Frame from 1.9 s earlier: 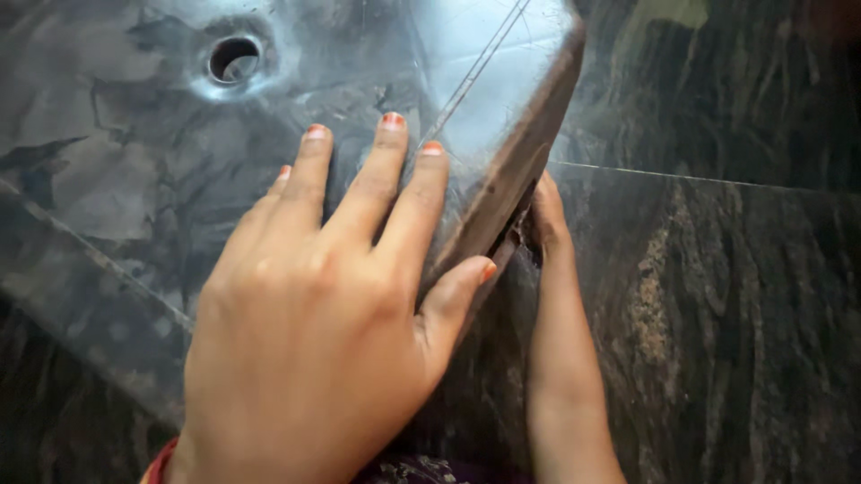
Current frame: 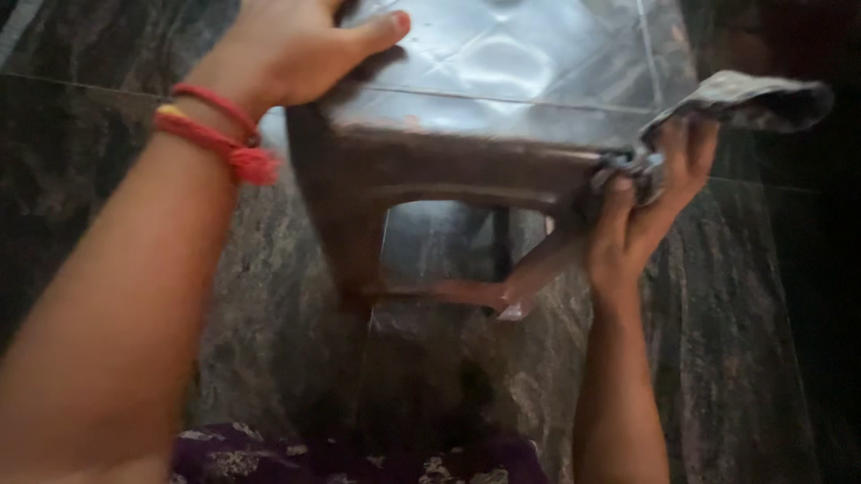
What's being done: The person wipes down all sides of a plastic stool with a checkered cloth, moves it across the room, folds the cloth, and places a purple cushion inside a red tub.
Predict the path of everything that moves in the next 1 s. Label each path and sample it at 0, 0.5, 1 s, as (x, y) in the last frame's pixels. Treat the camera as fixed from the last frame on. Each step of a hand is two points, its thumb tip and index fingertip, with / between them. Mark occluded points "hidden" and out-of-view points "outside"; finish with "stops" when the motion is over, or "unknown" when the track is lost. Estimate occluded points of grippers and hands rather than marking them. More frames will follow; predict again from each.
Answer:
dark brown plastic stool: (484, 121) (454, 111) hidden
checkered cloth: (700, 121) (729, 55) (715, 198)
left hand: (400, 28)/outside (620, 203)/(565, 82) unknown
right hand: (622, 178)/(667, 132) (705, 114)/(694, 84) (806, 250)/(792, 179)

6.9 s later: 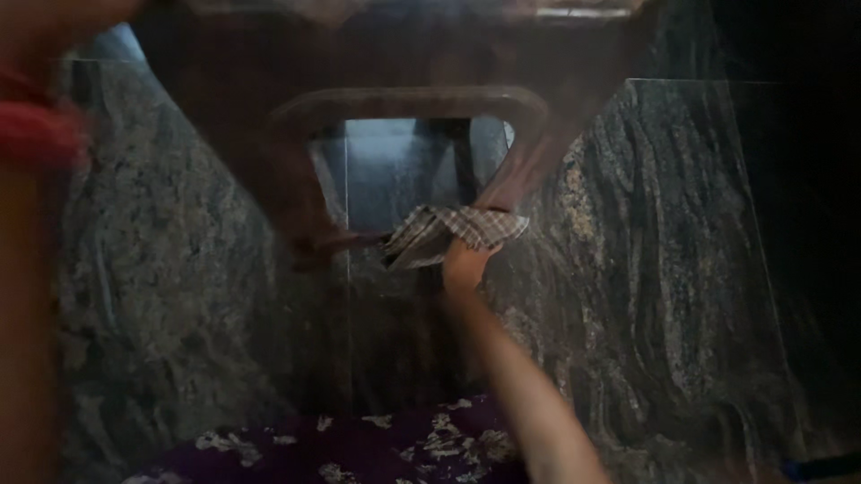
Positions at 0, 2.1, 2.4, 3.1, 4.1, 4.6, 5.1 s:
dark brown plastic stool: hidden hidden hidden (388, 124) (386, 121) (373, 50) (288, 7)
checkered cloth: (451, 231) (440, 246) (504, 226) (456, 249) (409, 271) (484, 259) (460, 69)
right hand: (471, 229)/(489, 225) (410, 250)/(413, 244) (490, 237)/(499, 222) (442, 246)/(447, 235) (388, 293)/(395, 289) (488, 262)/(486, 253) (437, 150)/(479, 88)

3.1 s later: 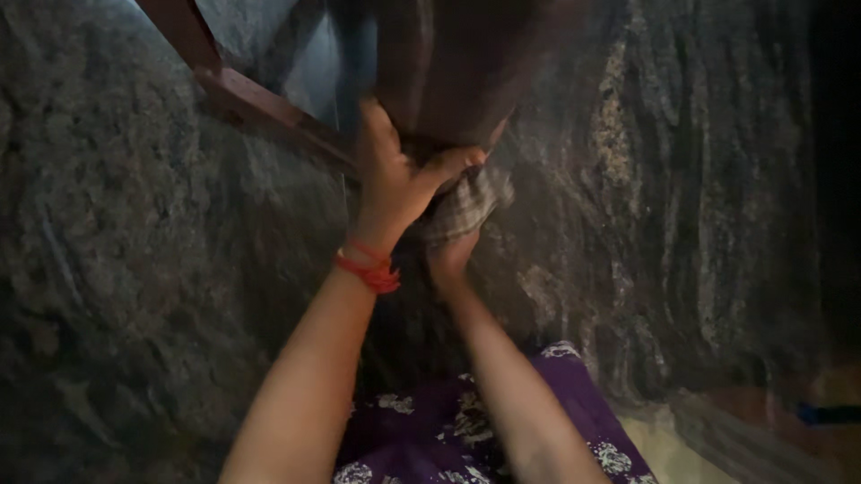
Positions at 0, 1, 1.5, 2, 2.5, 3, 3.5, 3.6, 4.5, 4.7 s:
dark brown plastic stool: (390, 47) (384, 42) outside outside outside outside outside outside outside outside
checkered cloth: (468, 204) (411, 229) (500, 214) outside outside (435, 120) (458, 146) (458, 108) outside outside
left hand: (476, 160)/(406, 90) (450, 167)/(407, 117) (471, 91)/outside unknown
right hand: (452, 202)/(456, 187) (390, 254)/(397, 248) (505, 218)/(501, 207) (488, 94)/outside outside (394, 161)/(390, 106) (392, 158)/(397, 112) (392, 128)/(402, 76) outside outside

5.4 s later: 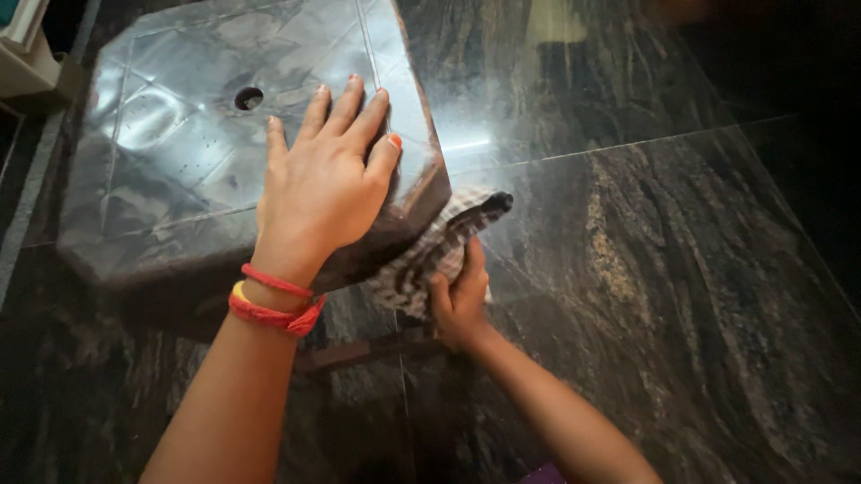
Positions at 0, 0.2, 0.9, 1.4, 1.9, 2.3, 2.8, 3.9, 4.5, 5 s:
dark brown plastic stool: (262, 168) (260, 164) (290, 171) (290, 171) (290, 171) (290, 171) (290, 171) hidden hidden hidden
checkered cloth: (437, 253) (445, 236) (350, 64) (386, 131) (585, 262) hidden hidden outside outside outside
left hand: (392, 143)/(379, 90) (391, 141)/(381, 90) (393, 148)/(343, 81) (450, 230)/(374, 122) (752, 264)/(550, 89) unknown
right hand: (432, 272)/(468, 226) (447, 255)/(469, 212) (287, 44)/(291, 2) (309, 196)/(282, 136) (572, 204)/(530, 173) unknown

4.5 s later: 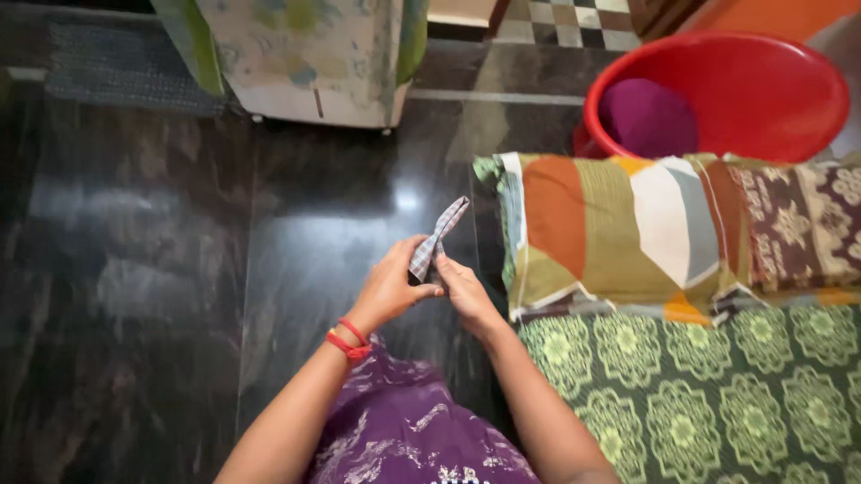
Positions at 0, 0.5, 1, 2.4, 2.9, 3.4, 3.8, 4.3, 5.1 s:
checkered cloth: (437, 239) (450, 95) outside outside outside (739, 40) (706, 64) (685, 84) (697, 68)
round purple cushion: (648, 118) (648, 118) (648, 118) (648, 118) (648, 118) (648, 118) (648, 118) (648, 118) (663, 141)
left hand: (441, 290)/(421, 241) (401, 68)/(408, 75) outside outside outside (744, 14)/(730, 24) (702, 63)/(689, 67) (661, 105)/(656, 106) (684, 112)/(682, 120)
right hand: (445, 258)/(424, 259) (499, 99)/(488, 101) outside outside outside/(795, 2) (741, 39)/(743, 46) (704, 67)/(704, 71) (684, 82)/(685, 89) (699, 57)/(698, 74)

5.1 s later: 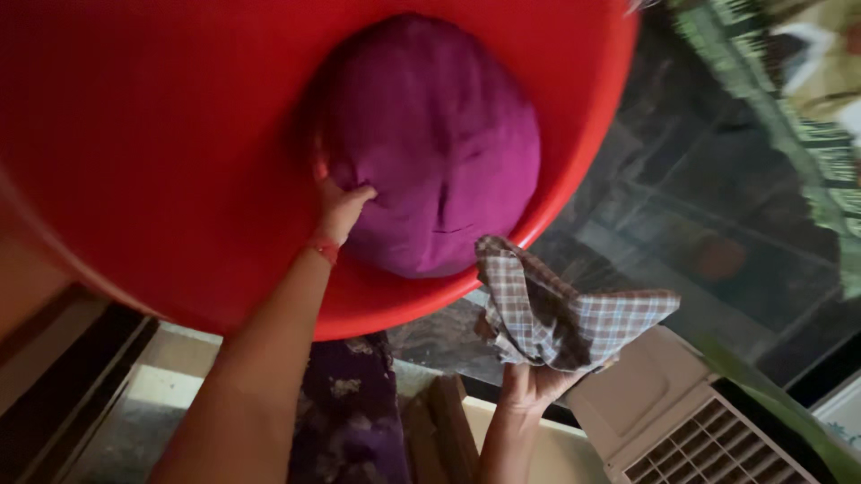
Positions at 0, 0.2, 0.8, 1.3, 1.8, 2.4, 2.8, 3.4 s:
checkered cloth: (565, 316) (598, 354) (597, 292) (568, 274) (601, 304) outside outside outside
round purple cushion: (428, 148) (452, 166) (414, 171) (414, 168) (446, 183) outside hidden outside
left hand: (374, 186)/(350, 164) (392, 204)/(389, 192) (343, 226)/(308, 224) (365, 220)/(328, 211) (436, 259)/(408, 234) unknown
right hand: (598, 350)/(566, 300) (648, 380)/(612, 332) (662, 330)/(633, 292) (618, 295)/(593, 266) (651, 326)/(620, 303) outside outside outside

